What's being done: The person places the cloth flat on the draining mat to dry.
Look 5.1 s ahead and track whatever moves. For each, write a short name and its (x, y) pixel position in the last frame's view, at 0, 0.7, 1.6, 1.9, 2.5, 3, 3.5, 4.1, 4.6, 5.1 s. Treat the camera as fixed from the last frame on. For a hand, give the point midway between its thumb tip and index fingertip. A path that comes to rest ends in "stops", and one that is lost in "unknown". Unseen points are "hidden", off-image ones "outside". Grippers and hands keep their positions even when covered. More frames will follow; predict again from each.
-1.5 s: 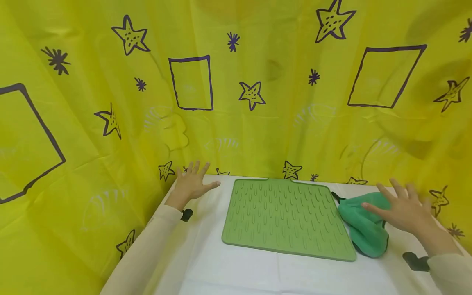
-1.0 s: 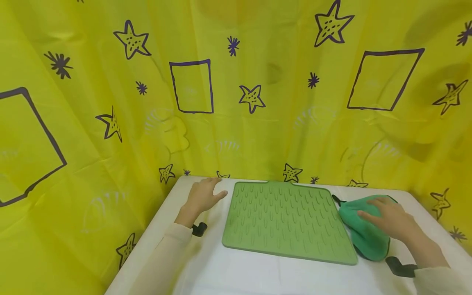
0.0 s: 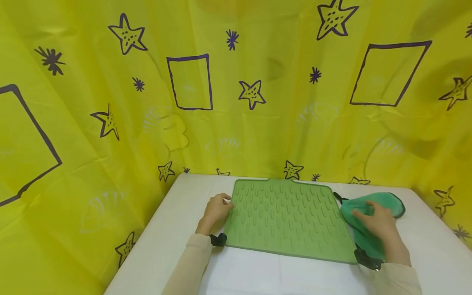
green cloth with black trim: (369, 221) (368, 221) (370, 221) (369, 215) (356, 195) (333, 194) (314, 199) (302, 195) (289, 196) (283, 204)
right hand: (367, 205) (370, 209) (375, 211) (380, 199) (374, 182) (349, 181) (326, 185) (315, 185) (300, 191) (293, 202)

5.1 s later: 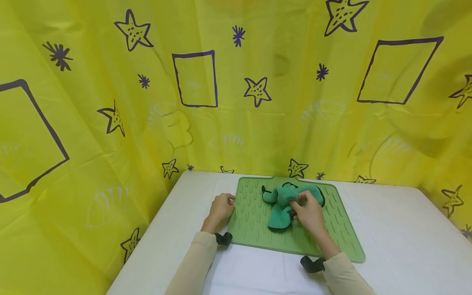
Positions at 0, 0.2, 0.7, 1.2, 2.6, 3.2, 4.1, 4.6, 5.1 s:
green cloth with black trim: (288, 202) (288, 202) (287, 202) (287, 202) (295, 203) (292, 213) stops
left hand: (237, 203) (237, 203) (239, 202) (264, 211) (265, 207) (257, 210) (258, 223) (256, 223) (251, 220)
right hand: (298, 201) (295, 201) (304, 199) (322, 201) (337, 210) (332, 226) (330, 225) (334, 227) (336, 228)

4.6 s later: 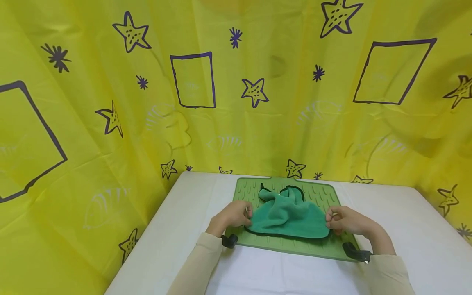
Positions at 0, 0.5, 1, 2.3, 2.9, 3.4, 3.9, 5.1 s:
left hand: (254, 223) (248, 220) (256, 221) (256, 199) (263, 200) (263, 195) (255, 181) (253, 180)
right hand: (331, 226) (333, 228) (329, 222) (316, 205) (310, 209) (315, 205) (323, 191) (319, 187)

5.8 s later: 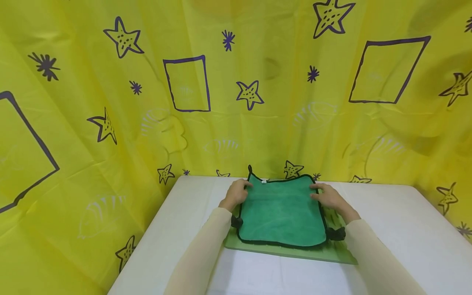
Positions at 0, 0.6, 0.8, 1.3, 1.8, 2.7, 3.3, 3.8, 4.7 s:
left hand: (252, 188) (254, 189) (255, 192) (253, 208) (243, 221) (246, 222) (245, 226) stops
right hand: (314, 192) (314, 196) (314, 199) (316, 217) (327, 231) (333, 228) (336, 232) stops

